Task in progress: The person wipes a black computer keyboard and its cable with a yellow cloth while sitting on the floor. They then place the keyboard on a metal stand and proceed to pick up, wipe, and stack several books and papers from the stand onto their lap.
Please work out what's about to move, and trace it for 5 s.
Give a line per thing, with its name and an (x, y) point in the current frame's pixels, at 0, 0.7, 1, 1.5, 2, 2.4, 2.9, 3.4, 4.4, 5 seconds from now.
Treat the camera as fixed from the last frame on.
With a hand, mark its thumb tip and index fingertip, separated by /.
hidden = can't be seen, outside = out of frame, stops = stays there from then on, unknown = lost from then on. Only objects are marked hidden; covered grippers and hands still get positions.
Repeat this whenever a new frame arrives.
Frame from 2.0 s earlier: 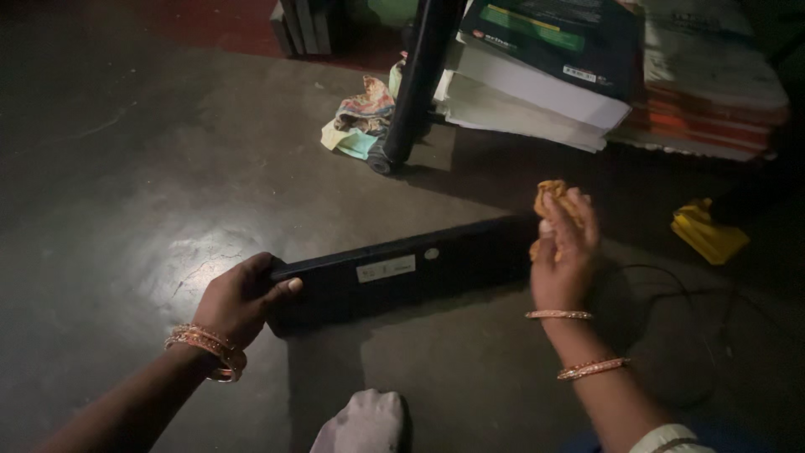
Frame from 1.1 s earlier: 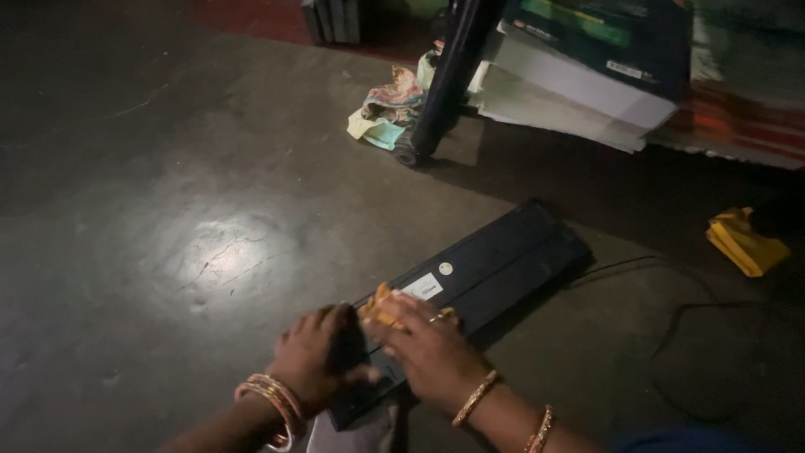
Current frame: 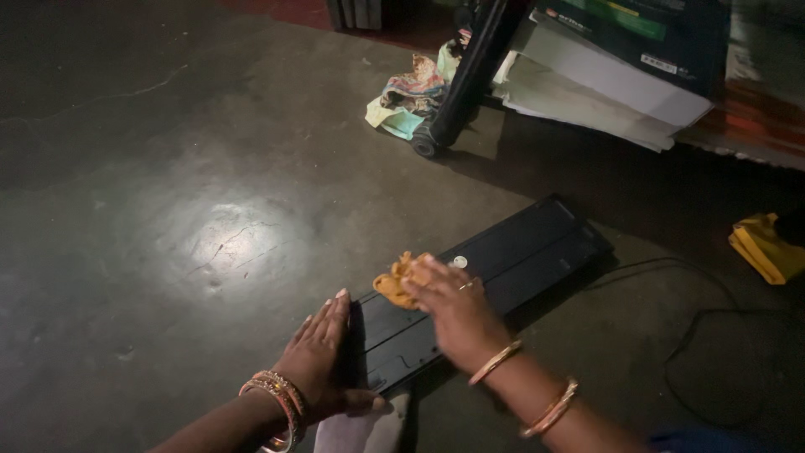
black computer keyboard: (459, 297) (456, 302) (455, 299) (455, 298) (451, 300) (462, 299) (458, 303) (458, 300) (453, 294) (461, 280)
yellow wiping cloth: (400, 283) (462, 303) (379, 342) (486, 269) (507, 230) (397, 295) (525, 231) (331, 342) (479, 229) (530, 209)
left hand: (382, 411)/(341, 288) (379, 411)/(338, 293) (379, 409)/(339, 294) (379, 409)/(341, 294) (376, 412)/(341, 300) (378, 418)/(342, 301) (375, 411)/(348, 293) (304, 343)/(294, 314) (319, 302)/(313, 300) (333, 287)/(323, 272)
right hand: (432, 299)/(402, 280) (503, 309)/(462, 314) (407, 355)/(373, 364) (503, 283)/(487, 275) (524, 236)/(504, 228) (415, 321)/(382, 311) (525, 261)/(518, 235) (365, 368)/(327, 366) (484, 265)/(471, 236) (560, 235)/(537, 203)

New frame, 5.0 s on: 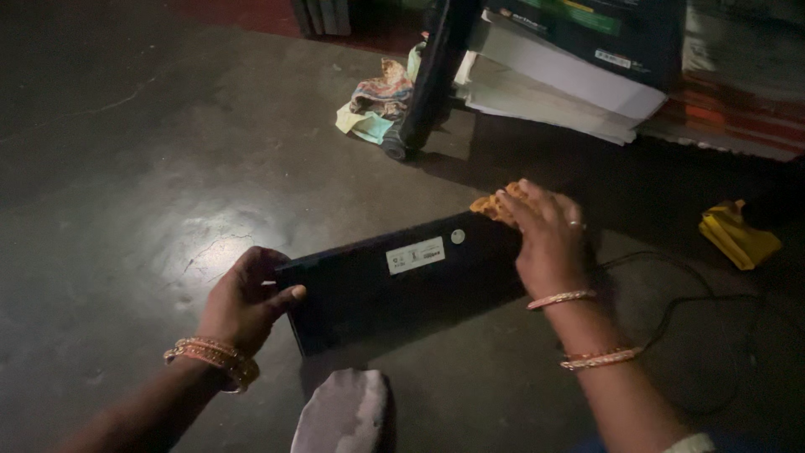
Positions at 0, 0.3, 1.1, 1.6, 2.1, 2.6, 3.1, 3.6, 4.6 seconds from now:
black computer keyboard: (430, 277) (431, 270) (440, 275) (452, 276) (454, 274) (454, 271) (451, 273) (452, 269) (449, 264)
yellow wiping cloth: (497, 205) (498, 217) (475, 262) (337, 309) (421, 272) (552, 214) (506, 229) (512, 229) (532, 299)
left hand: (303, 289)/(294, 274) (299, 297)/(282, 278) (314, 300)/(327, 274) (308, 314)/(326, 283) (320, 309)/(332, 285) (360, 306)/(356, 281) (365, 307)/(355, 287) (362, 299)/(357, 279) (352, 295)/(347, 276)
right hand: (527, 230)/(503, 200) (529, 231)/(509, 205) (508, 264)/(469, 236) (365, 304)/(344, 278) (455, 272)/(434, 250) (579, 227)/(576, 210) (533, 245)/(528, 219) (509, 259)/(524, 213) (551, 250)/(611, 236)

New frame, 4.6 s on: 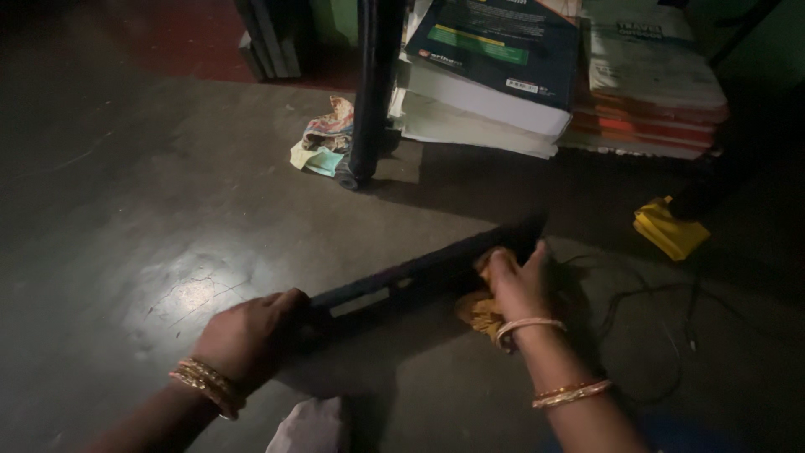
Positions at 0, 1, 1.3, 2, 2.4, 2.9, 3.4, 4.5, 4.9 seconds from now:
black computer keyboard: (402, 284) (316, 286) (307, 294) (307, 294) (316, 306) stops
yellow wiping cloth: (483, 310) (464, 326) (453, 339) (473, 315) (483, 282) (482, 290) (495, 287) (502, 304) (542, 296)
black keyboard cable: (639, 291) (639, 291) (639, 291) (639, 291) (639, 291) (639, 291) (625, 297) (665, 297) (647, 295)
left hand: (306, 326)/(301, 308) (262, 331)/(324, 293) (300, 340)/(351, 300) (279, 354)/(344, 303) (304, 327)/(341, 294) (413, 318)/(438, 279) (478, 332)/(486, 280) (481, 323)/(487, 306) (459, 281)/(465, 293)
right hand: (494, 262)/(546, 243) (476, 266)/(466, 251) (457, 285)/(459, 264) (482, 337)/(467, 300) (496, 302)/(503, 255) (507, 301)/(495, 283) (512, 302)/(502, 272) (523, 310)/(519, 281) (592, 272)/(593, 275)

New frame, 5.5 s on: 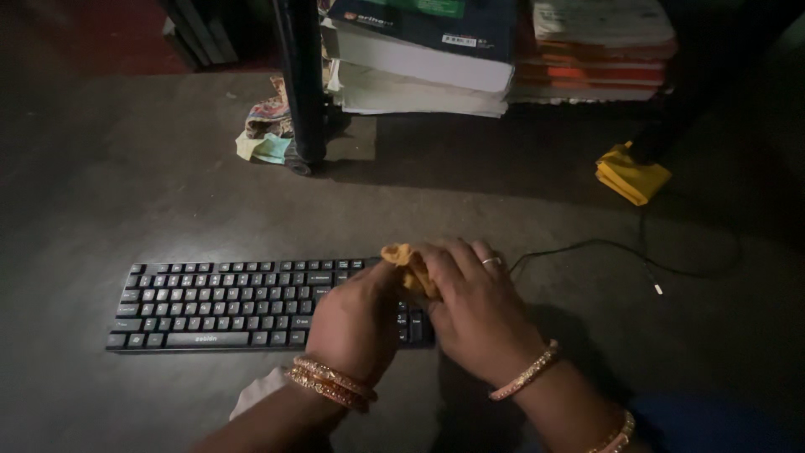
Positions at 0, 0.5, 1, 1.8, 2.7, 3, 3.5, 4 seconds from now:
yellow wiping cloth: (409, 267) (425, 269) (452, 245) (455, 223) (447, 224) (490, 211) (447, 220) (426, 222)
black keyboard cable: (541, 253) (532, 251) (425, 241) (436, 232) (415, 236) (416, 214) (404, 216) (406, 237)
left hand: (391, 283)/(404, 268) (392, 285)/(396, 277) (382, 262)/(381, 267) (377, 290)/(373, 277) (392, 250)/(363, 286) (347, 250)/(350, 256) (345, 228)/(355, 234) (388, 250)/(353, 266)
right hand: (429, 298)/(421, 248) (447, 300)/(435, 252) (455, 258)/(462, 228) (469, 242)/(473, 206) (462, 242)/(464, 210) (493, 230)/(502, 198) (451, 229)/(463, 205) (434, 263)/(440, 203)

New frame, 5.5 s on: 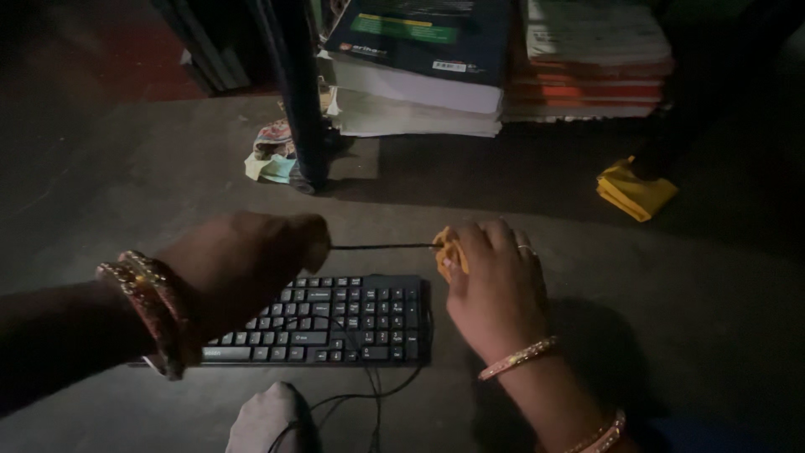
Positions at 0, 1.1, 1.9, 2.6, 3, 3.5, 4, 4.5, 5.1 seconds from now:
yellow wiping cloth: (449, 253) (454, 248) (417, 278) (400, 281) (434, 269) (428, 280) (393, 296) (413, 282) (413, 306)
black keyboard cable: (381, 247) (352, 240) (362, 354) (365, 358) (360, 350) (365, 358) (369, 367) (366, 352) (357, 270)
left hand: (318, 249)/(309, 269) (331, 263)/(349, 269) (369, 280)/(367, 298) (361, 284)/(354, 300) (332, 244)/(345, 246) (371, 291)/(371, 296) (385, 272)/(385, 274) (372, 256)/(371, 280) (336, 248)/(333, 256)
right hand: (450, 264)/(458, 234) (444, 245)/(451, 224) (402, 274)/(395, 262) (379, 284)/(374, 269) (438, 243)/(418, 237) (438, 241)/(419, 261) (411, 273)/(370, 272) (398, 277)/(379, 258) (382, 311)/(400, 322)

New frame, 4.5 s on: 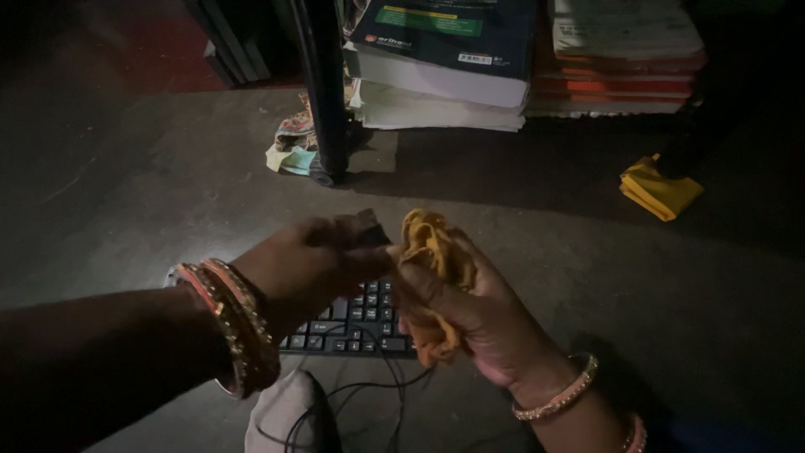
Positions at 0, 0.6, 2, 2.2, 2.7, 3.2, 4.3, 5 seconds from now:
yellow wiping cloth: (433, 277) (430, 301) (480, 255) (449, 261) (465, 254) (480, 252) (478, 236) (448, 252)
black keyboard cable: (384, 346) (375, 264) (386, 232) (382, 249) (386, 239) (384, 205) (396, 239) (413, 249)
left hand: (391, 250)/(389, 275) (354, 241)/(351, 250) (300, 398)/(299, 390) (311, 404)/(302, 399) (310, 405)/(300, 401) (310, 400)/(303, 391) (324, 237)/(311, 215) (388, 244)/(375, 273)
right hand: (419, 271)/(397, 253) (400, 306)/(417, 318) (467, 254)/(478, 245) (440, 275)/(451, 253) (460, 266)/(466, 237) (470, 250)/(480, 236) (473, 253)/(490, 237) (450, 278)/(458, 242)

